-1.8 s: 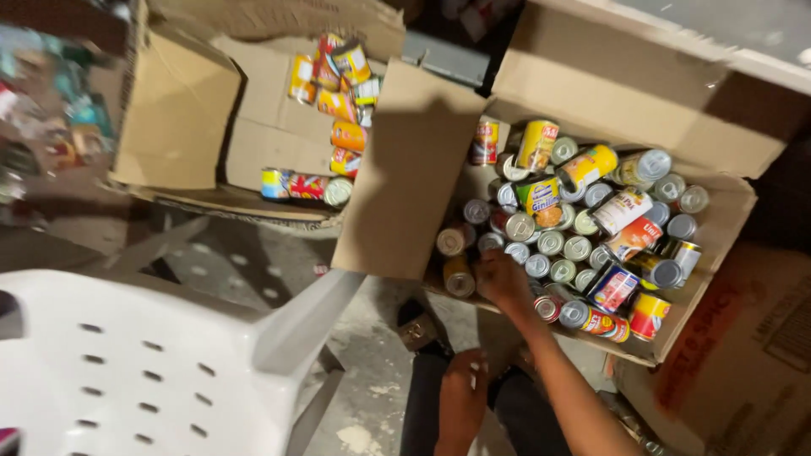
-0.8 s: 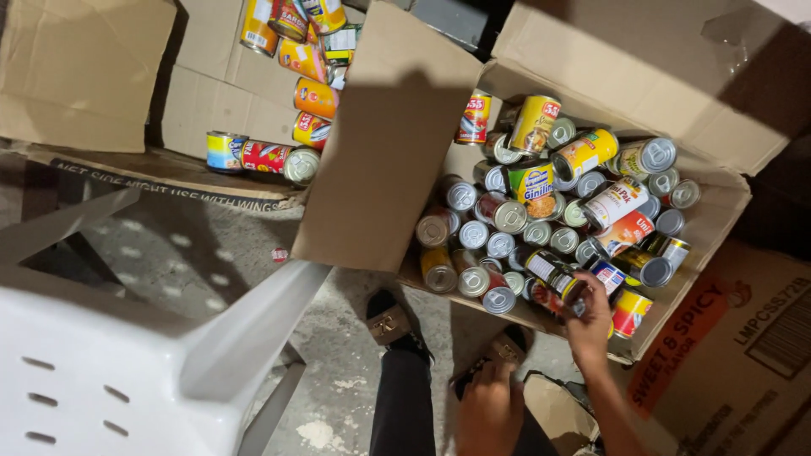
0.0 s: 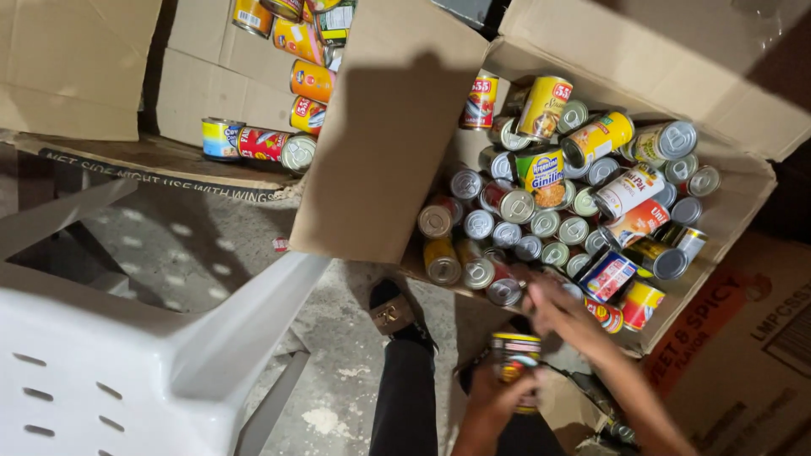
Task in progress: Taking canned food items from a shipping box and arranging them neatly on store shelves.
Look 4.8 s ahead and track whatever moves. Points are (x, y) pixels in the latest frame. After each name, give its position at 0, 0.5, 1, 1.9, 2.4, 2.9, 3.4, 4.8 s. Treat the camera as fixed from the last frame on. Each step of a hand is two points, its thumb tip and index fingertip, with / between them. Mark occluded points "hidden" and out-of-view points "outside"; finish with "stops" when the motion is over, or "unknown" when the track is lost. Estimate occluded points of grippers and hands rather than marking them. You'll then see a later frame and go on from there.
black Family's sardine can: (516, 361) (500, 360) (501, 353) (472, 345) (485, 347) (498, 344) (514, 345) (468, 289)
green and yellow giniling can: (542, 176) (542, 176) (542, 176) (542, 176) (542, 176) (522, 165) (535, 171) (535, 171)
orange Uni-Pak can: hidden (528, 252) (535, 241) (546, 244) stops
left hand: (536, 375)/(532, 365) (528, 367)/(503, 353) (527, 360)/(504, 349) (496, 340)/(476, 328) (510, 342)/(490, 331) (522, 343)/(501, 333) (538, 344)/(516, 332) (489, 298)/(480, 294)
right hand: (539, 298)/(537, 307) (538, 252)/(552, 230) (538, 249)/(548, 227) (575, 262)/(599, 247) (561, 239)/(571, 230) (503, 196)/(540, 185) (544, 241)/(569, 195) (543, 263)/(526, 253)

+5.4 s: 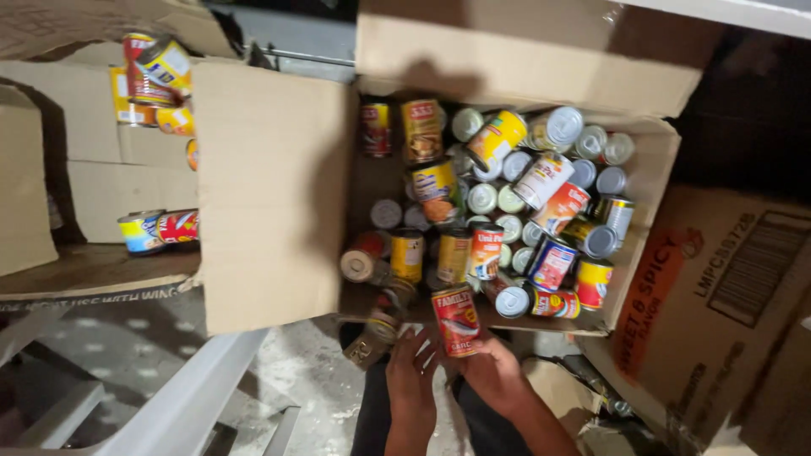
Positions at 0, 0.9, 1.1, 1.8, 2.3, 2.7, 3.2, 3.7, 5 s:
black Family's sardine can: (388, 313) (370, 278) stops
red Family's sardine can: (456, 322) (488, 394) (497, 407) (517, 442) (493, 417) (490, 406) (494, 414) outside outside
red Family's sardine can: (547, 303) (542, 304) (563, 330) (534, 364) (496, 342) (491, 332) (501, 340) outside (459, 384)
orange Uni-Pak squid can: hidden hidden hidden hidden hidden hidden (587, 272) (664, 445) (529, 240)
yellow and red can: (592, 284) (592, 284) (592, 284) (592, 284) (593, 272) (536, 257) stops
left hand: (419, 339)/(421, 324) (495, 364)/(490, 357) (515, 386)/(501, 356) (546, 411)/(523, 364) (509, 369)/(494, 343) (507, 361)/(491, 341) (511, 363)/(492, 343) outside (473, 414)/(455, 388)
right hand: (478, 339)/(455, 320) (548, 326)/(564, 310) (564, 332)/(555, 302) (541, 359)/(518, 345) (563, 276)/(613, 276) (565, 268)/(564, 263) (568, 284)/(604, 255) outside/(691, 405) (567, 289)/(577, 276)

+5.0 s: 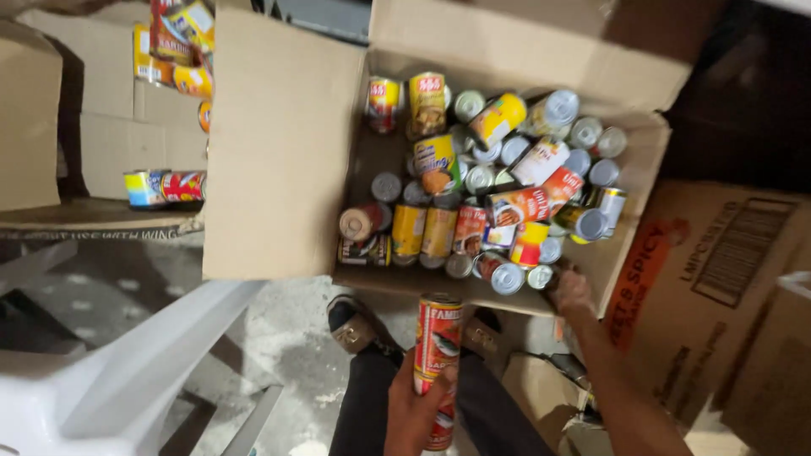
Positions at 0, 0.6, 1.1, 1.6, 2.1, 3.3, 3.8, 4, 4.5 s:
red Family's sardine can: (435, 415) outside hidden hidden hidden hidden hidden hidden hidden
red Family's sardine can: (438, 339) outside hidden hidden hidden hidden hidden hidden hidden
left hand: (451, 371)/(435, 351) outside unknown
right hand: (552, 289)/(562, 277) (607, 403)/(624, 331) unknown

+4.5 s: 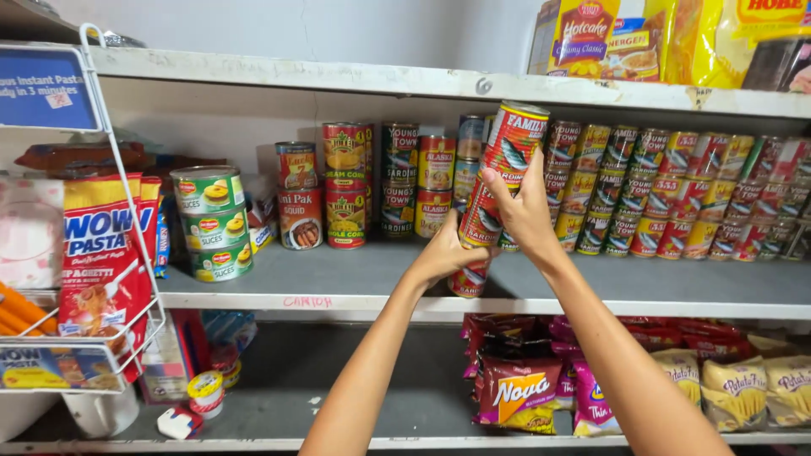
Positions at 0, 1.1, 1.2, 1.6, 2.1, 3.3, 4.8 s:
red Family's sardine can: (471, 270) (459, 254) (458, 249) (457, 236) (461, 230) (473, 233) hidden
red Family's sardine can: (488, 213) (467, 201) (462, 198) (460, 187) (461, 184) (476, 206) hidden
red Family's sardine can: (513, 142) (474, 140) (467, 140) (462, 135) (461, 134) (479, 181) hidden
left hand: (497, 254)/(482, 210) (474, 244)/(456, 235) (469, 243)/(450, 230) (461, 230)/(449, 220) (468, 227)/(447, 211) (500, 284)/(491, 263) outside
right hand: (486, 170)/(510, 139) (457, 164)/(474, 152) (452, 168)/(469, 153) (447, 163)/(473, 157) (449, 160)/(481, 130) (545, 338)/(554, 306) outside

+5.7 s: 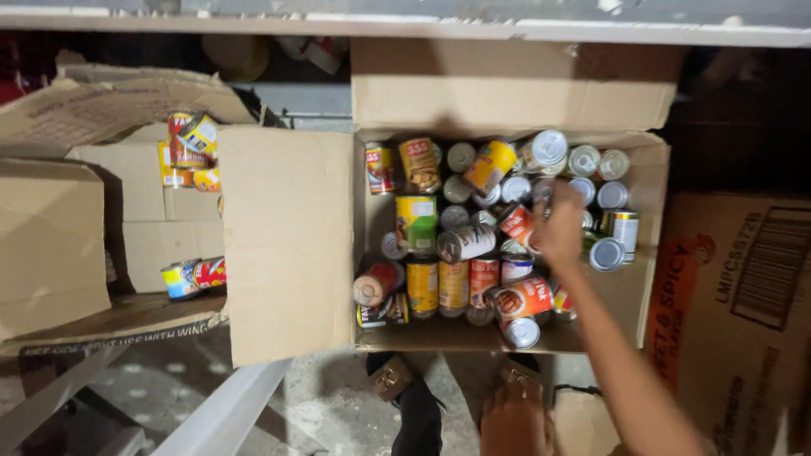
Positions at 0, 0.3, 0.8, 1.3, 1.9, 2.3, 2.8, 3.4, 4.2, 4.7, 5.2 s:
green Young's Town sardine can: hidden (553, 188) (585, 244) (525, 368) (488, 370) (498, 397) (479, 388) (459, 378) outside hidden hidden
green Young's Town sardine can: hidden hidden hidden (550, 211) (547, 204) (527, 329) (506, 337) (469, 330) outside hidden hidden
left hand: (549, 419)/(533, 384) (562, 423)/(539, 391) (523, 363)/(502, 337) (541, 382)/(533, 349) (510, 394)/(474, 335) (527, 406)/(498, 359) (516, 391)/(472, 345) (486, 365)/(443, 327) outside unknown
right hand: (540, 201)/(550, 183) (529, 202)/(564, 172) (605, 256)/(615, 224) (542, 197)/(547, 194) (555, 218)/(576, 178) (551, 312)/(534, 271) (525, 324)/(522, 282) (476, 201)/(501, 189) unknown

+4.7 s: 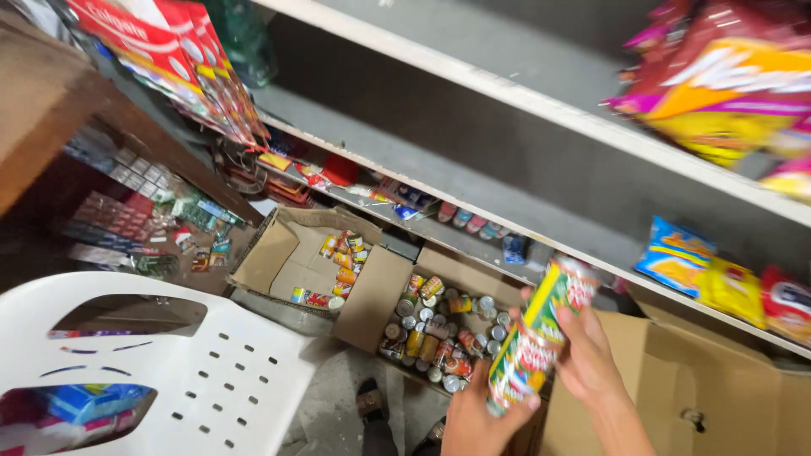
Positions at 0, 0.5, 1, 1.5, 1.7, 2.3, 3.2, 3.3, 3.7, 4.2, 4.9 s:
green Young's Town sardine can: (503, 395) outside outside (498, 295) (464, 194) outside hidden outside outside outside outside
green Young's Town sardine can: (525, 358) (703, 447) outside hidden hidden hidden hidden hidden hidden outside outside
green Young's Town sardine can: (560, 295) (796, 312) hidden hidden hidden hidden hidden hidden hidden hidden hidden
left hand: (534, 405)/(503, 371) outside/(670, 446) outside/(790, 446) (525, 210)/(615, 84) (453, 29)/(539, 59) unknown
right hand: (565, 305)/(548, 275) (792, 373)/(725, 308) unknown

